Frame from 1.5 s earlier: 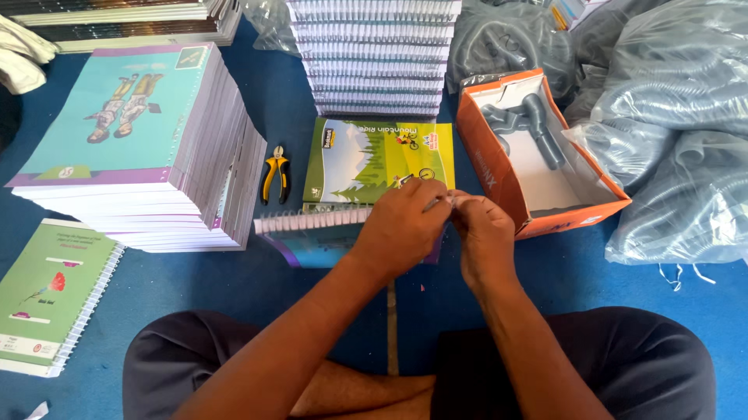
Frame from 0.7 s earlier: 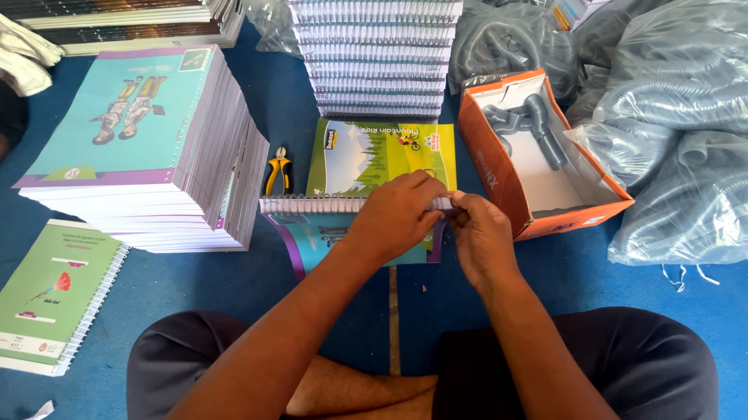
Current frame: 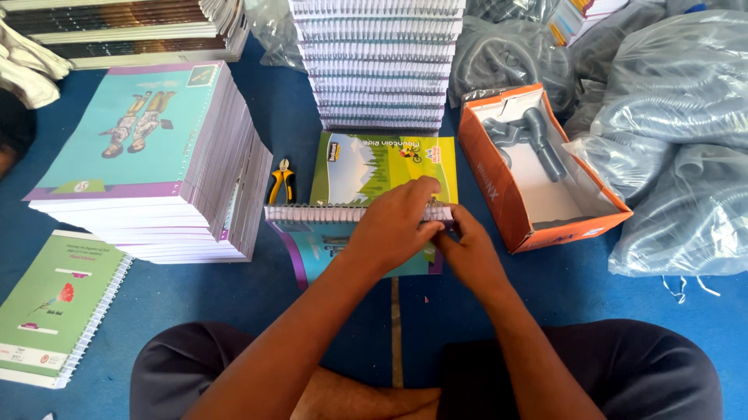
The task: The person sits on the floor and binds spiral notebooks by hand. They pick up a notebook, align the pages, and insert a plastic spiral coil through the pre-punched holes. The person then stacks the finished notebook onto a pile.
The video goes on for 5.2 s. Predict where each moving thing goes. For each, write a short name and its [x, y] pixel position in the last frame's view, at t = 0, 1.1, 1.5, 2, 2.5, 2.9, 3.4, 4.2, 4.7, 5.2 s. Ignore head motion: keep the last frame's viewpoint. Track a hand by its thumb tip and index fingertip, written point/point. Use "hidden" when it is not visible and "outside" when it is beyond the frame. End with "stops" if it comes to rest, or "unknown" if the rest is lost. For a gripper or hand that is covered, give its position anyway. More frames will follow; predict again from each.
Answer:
teal spiral-bound notebook: [345, 239] [390, 193] [389, 160] [392, 157] [396, 144] [399, 159] [395, 115] outside outside outside
left hand: [443, 227]/[436, 188] [313, 164]/[304, 148] [318, 140]/[305, 128] [324, 161]/[312, 145] [326, 153]/[318, 143] [329, 167]/[322, 157] [316, 124]/[314, 118] outside outside outside
right hand: [431, 234]/[432, 213] [468, 167]/[461, 155] [463, 138]/[462, 129] [445, 170]/[453, 152] [450, 159]/[455, 141] [449, 179]/[452, 169] [459, 140]/[457, 126] outside outside outside

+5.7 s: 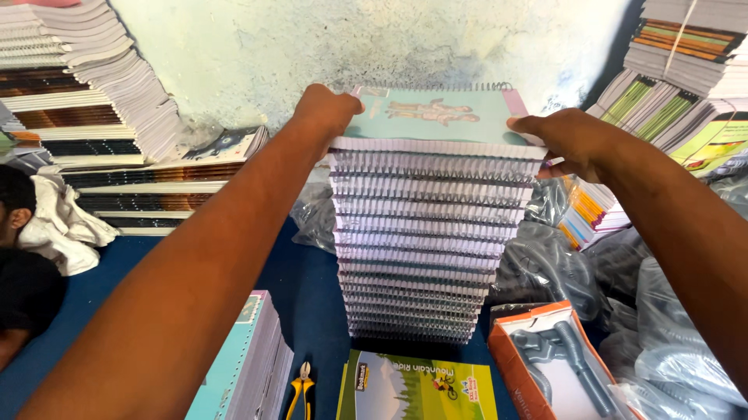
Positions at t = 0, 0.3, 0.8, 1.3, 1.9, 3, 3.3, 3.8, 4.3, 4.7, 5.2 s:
left hand: [361, 109]/[346, 114] [357, 120]/[352, 126] [325, 166]/[306, 152] outside/[409, 418] outside outside outside stops
right hand: [512, 122]/[515, 145] [508, 127]/[512, 147] [590, 153]/[553, 181] [489, 399]/[476, 414] outside outside stops

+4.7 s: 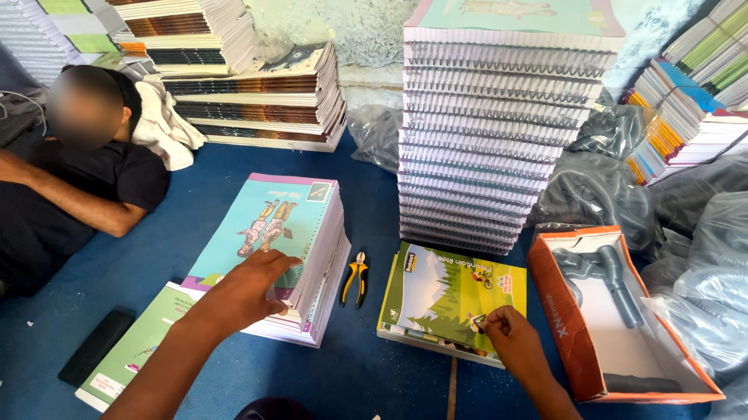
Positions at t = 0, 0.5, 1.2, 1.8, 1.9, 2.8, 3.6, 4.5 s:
left hand: [283, 313]/[302, 260] [283, 312]/[301, 260] [283, 312]/[300, 263] [277, 311]/[279, 259] [278, 303]/[265, 260] [250, 298]/[259, 296] [228, 269]/[244, 282] [252, 270]/[253, 269]

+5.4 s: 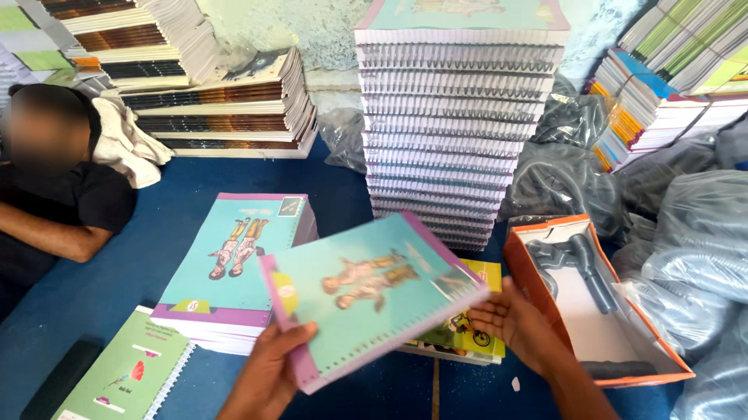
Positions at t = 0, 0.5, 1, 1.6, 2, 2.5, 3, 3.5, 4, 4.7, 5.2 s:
teal unbound punched notebook: [372, 294] [457, 287] [461, 290] [460, 291] [461, 292] [459, 291] [449, 302] [449, 312] stops
left hand: [308, 323]/[316, 308] [394, 305]/[395, 280] [395, 299]/[391, 278] [391, 284]/[388, 267] [398, 289]/[389, 272] [393, 293]/[386, 269] [394, 287]/[382, 269] [394, 298]/[387, 287] [394, 302]/[377, 288] [400, 305]/[391, 270] [404, 305]/[399, 287]
right hand: [502, 286]/[477, 296] [522, 290]/[519, 280] [519, 315]/[527, 291] [519, 310]/[521, 295] [510, 310]/[517, 293] [508, 311]/[513, 295] [500, 308]/[518, 274] [494, 313]/[513, 284] [494, 314]/[516, 290] [498, 318]/[526, 288] [501, 317]/[525, 290]

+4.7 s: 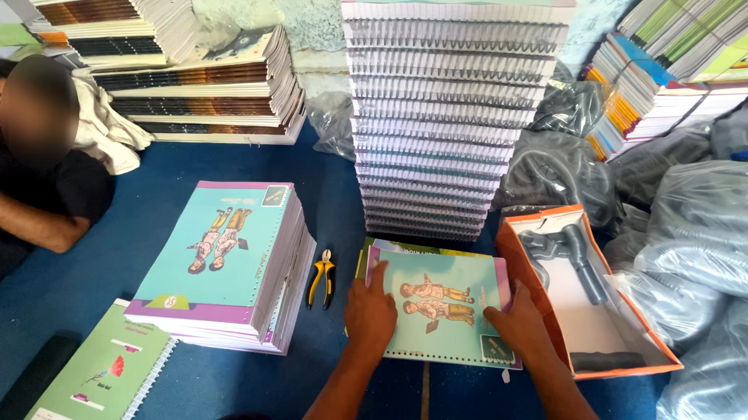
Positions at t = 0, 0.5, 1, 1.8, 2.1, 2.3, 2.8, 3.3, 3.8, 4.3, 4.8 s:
grey plastic spiral coil: [607, 360] [607, 360] [607, 360] [607, 351] [609, 321] [622, 321] [473, 403] outside outside outside outside
left hand: [389, 298]/[381, 263] [394, 298]/[389, 280] [395, 288]/[372, 261] [416, 300]/[399, 265] [418, 309]/[403, 275] [422, 320]/[411, 291] [472, 405]/[472, 380] outside/[432, 404] outside/[422, 408] outside/[405, 409] outside
right hand: [489, 311]/[517, 280] [491, 309]/[516, 282] [541, 296]/[548, 291] [580, 342]/[582, 341] [627, 319]/[619, 310] [649, 321]/[633, 312] [493, 383]/[488, 375] outside/[453, 407] outside [469, 416]/[457, 413] outside

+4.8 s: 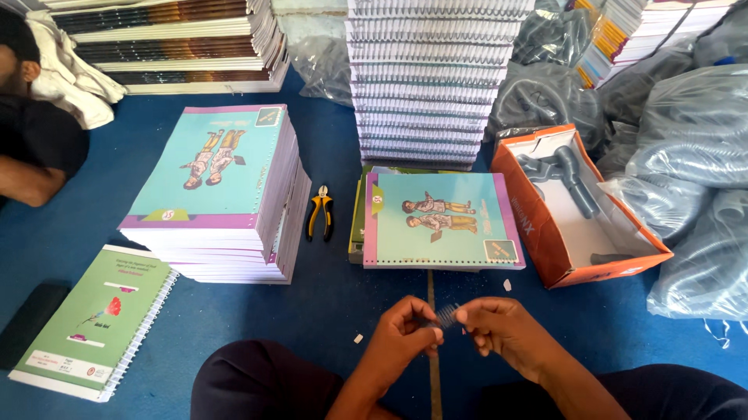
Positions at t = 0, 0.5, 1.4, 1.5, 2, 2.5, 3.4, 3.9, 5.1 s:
grey plastic spiral coil: [442, 317] [456, 310] [432, 284] [428, 285] [431, 289] [439, 311] [433, 320] [450, 308] [436, 288]
left hand: [440, 331]/[435, 319] [432, 331]/[438, 327] [340, 312]/[329, 299] [329, 314]/[318, 300] [365, 317]/[360, 303] [428, 325]/[430, 323] [440, 336]/[437, 323] [427, 322]/[428, 312] [347, 305]/[339, 298]
right hand: [462, 312]/[462, 320] [488, 295]/[494, 306] [582, 284]/[584, 290] [588, 284]/[592, 292] [537, 274]/[536, 279] [461, 307]/[463, 305] [441, 326]/[437, 317] [490, 293]/[485, 300] [542, 282]/[542, 290]

